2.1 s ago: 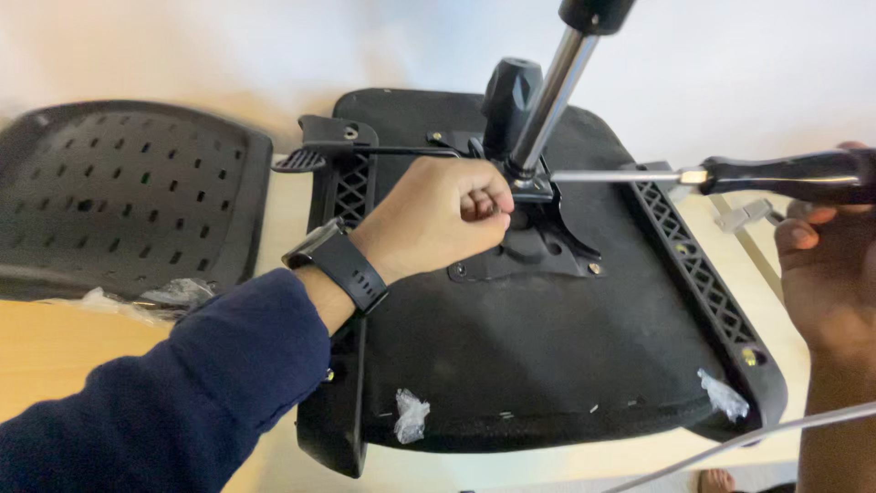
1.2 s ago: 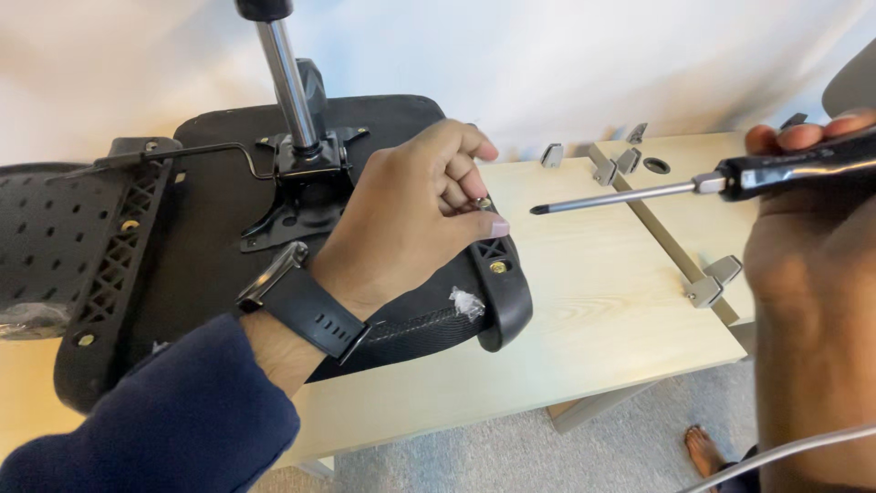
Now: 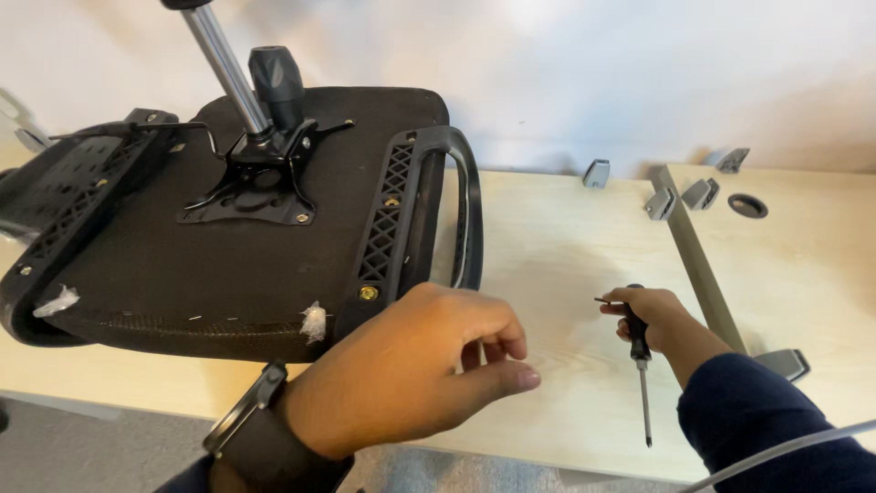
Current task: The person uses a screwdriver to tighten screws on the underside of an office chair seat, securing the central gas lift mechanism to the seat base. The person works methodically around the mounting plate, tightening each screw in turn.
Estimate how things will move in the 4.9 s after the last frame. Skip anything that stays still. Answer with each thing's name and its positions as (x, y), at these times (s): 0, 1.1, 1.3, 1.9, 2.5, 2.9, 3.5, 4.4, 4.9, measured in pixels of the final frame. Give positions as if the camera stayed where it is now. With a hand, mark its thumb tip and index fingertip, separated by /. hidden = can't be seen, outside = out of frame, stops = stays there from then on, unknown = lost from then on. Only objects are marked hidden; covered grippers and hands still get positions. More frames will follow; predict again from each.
black-handled screwdriver: (639, 356) (723, 280) (568, 206) (310, 159) (289, 152) (309, 136) (298, 148) (283, 146) (288, 140)
small metal screw: (602, 300) (639, 325) stops
left hand: (535, 381)/(509, 374) (459, 369)/(408, 384) (332, 293)/(307, 285) (347, 246)/(347, 237) (354, 243)/(352, 237) (351, 247)/(354, 241) (347, 246)/(355, 241) (339, 245)/(356, 242) (337, 245)/(352, 243)
right hand: (610, 297)/(613, 301) (789, 183)/(786, 186) (679, 69)/(685, 97) (304, 82)/(323, 105) (277, 85)/(299, 105) (298, 57)/(320, 86) (285, 76)/(309, 97) (267, 79)/(292, 100) (272, 76)/(295, 96)

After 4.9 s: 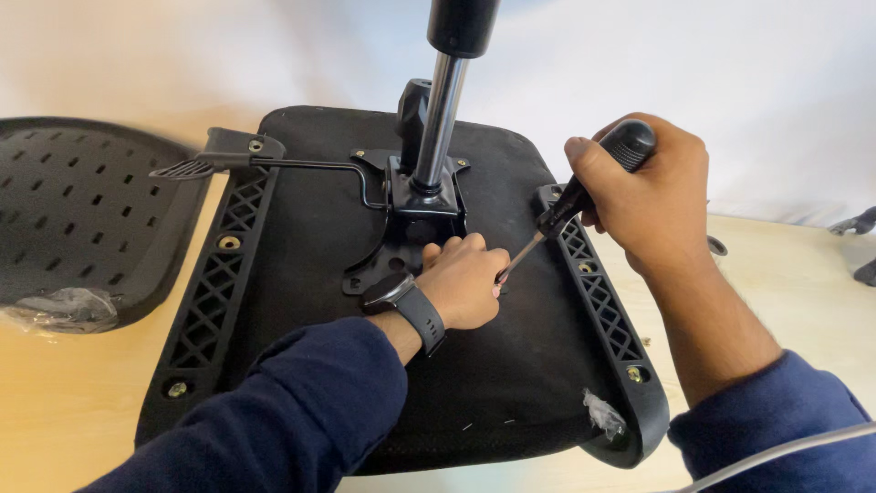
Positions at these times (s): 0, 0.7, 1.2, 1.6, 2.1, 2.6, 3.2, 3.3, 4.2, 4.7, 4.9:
left hand: (491, 293)/(501, 290) (516, 283)/(504, 277) (501, 294)/(496, 279) stops
right hand: (575, 143)/(586, 164) (539, 156)/(592, 135) (589, 148)/(593, 120) (590, 147)/(614, 146) (559, 156)/(565, 116) (548, 163)/(570, 138) (589, 153)/(604, 140) (567, 180)/(554, 144) (602, 145)/(659, 182) (574, 135)/(639, 161) (589, 143)/(639, 155)

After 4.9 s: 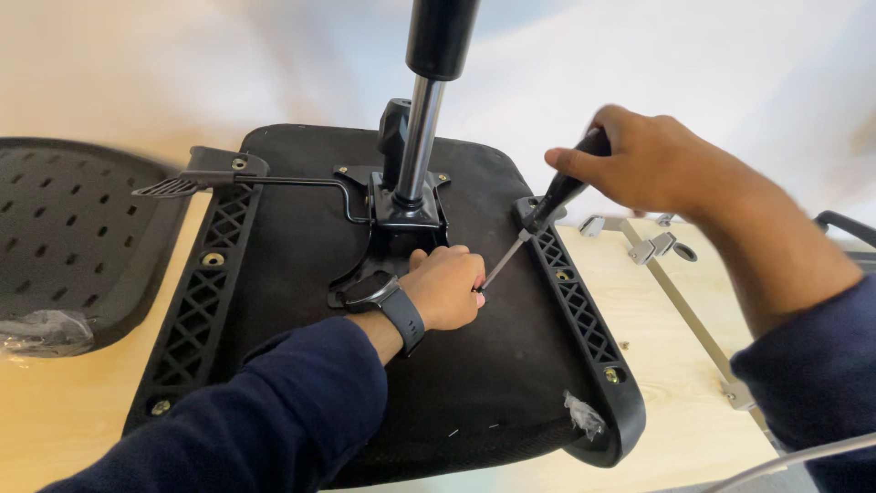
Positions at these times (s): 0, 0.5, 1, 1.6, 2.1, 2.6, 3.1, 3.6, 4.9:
black-handled screwdriver: (546, 208) (558, 217) (557, 222) (542, 213) (556, 207) (554, 207) (550, 202) (560, 213) (591, 217)
left hand: (483, 302)/(478, 294) (482, 300)/(479, 291) (479, 299)/(480, 296) (484, 304)/(469, 290) (484, 303)/(482, 275) (466, 291)/(482, 283) (467, 290)/(478, 280) (468, 286)/(479, 280) (480, 305)/(477, 294)
right hand: (563, 160)/(610, 170) (555, 178)/(569, 185) (571, 183)/(630, 181) (540, 176)/(568, 173) (553, 172)/(596, 191) (571, 158)/(593, 187) (565, 168)/(577, 159) (589, 154)/(595, 148) (647, 167)/(638, 145)

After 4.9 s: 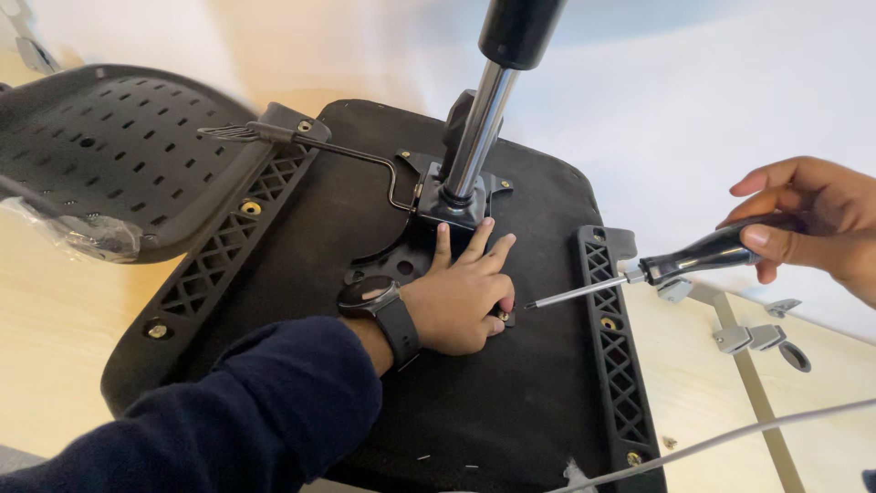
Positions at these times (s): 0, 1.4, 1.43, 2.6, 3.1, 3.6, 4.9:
black-handled screwdriver: (660, 268) (619, 245) (619, 245) (616, 240) (609, 237) (613, 237) (601, 240)
right hand: (748, 227)/(745, 199) (671, 211)/(677, 167) (671, 210)/(675, 163) (664, 208)/(665, 155) (657, 203)/(659, 154) (664, 196)/(664, 153) (636, 172)/(645, 192)

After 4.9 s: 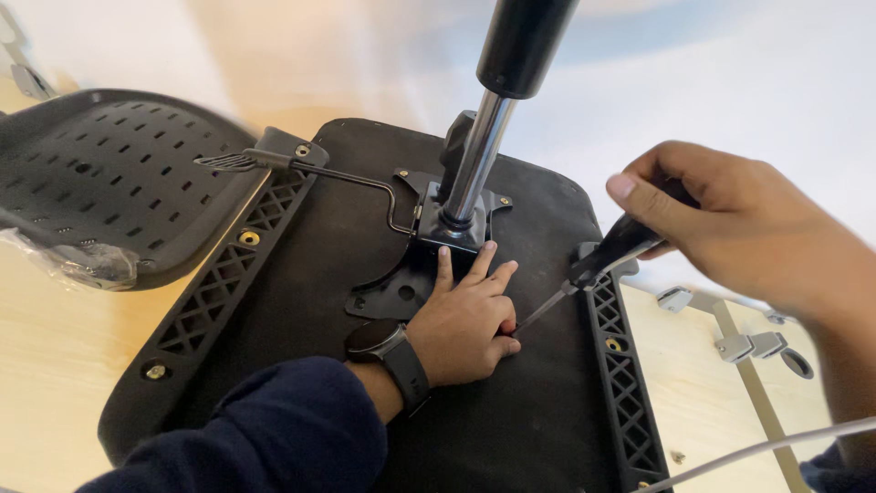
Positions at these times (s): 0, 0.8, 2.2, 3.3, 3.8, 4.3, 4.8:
black-handled screwdriver: (600, 259) (608, 268) (605, 263) (615, 271) (611, 273) stops
right hand: (633, 193)/(642, 210) (639, 216)/(667, 210) (641, 216)/(660, 232) (635, 219)/(617, 186) (624, 252)/(607, 227) (631, 225)/(640, 200) (622, 243)/(605, 210)

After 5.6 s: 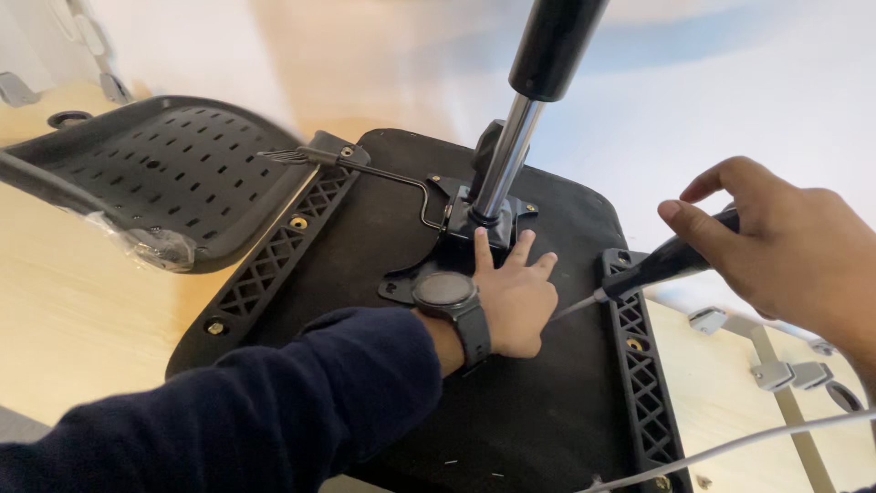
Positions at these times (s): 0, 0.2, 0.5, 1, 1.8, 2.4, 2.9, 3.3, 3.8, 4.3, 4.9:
black-handled screwdriver: (637, 277) (637, 274) (641, 283) (659, 289) (689, 308) (691, 318) (685, 311) (631, 297) (670, 275) (659, 285) (669, 291)
left hand: (521, 334)/(523, 321) (525, 330)/(533, 318) (523, 351)/(532, 319) (519, 344)/(525, 313) (516, 354)/(514, 334) (519, 339)/(511, 331) (526, 353)/(514, 342) (528, 345)/(507, 338) (541, 345)/(520, 341) (542, 345)/(530, 338) (539, 345)/(524, 342)
right hand: (667, 211)/(707, 211) (665, 228)/(701, 224) (670, 251)/(706, 239) (694, 254)/(717, 253) (738, 263)/(749, 271) (756, 273)/(762, 281) (774, 254)/(753, 271) (652, 282)/(651, 266) (705, 245)/(710, 243) (680, 258)/(704, 241) (689, 270)/(710, 258)

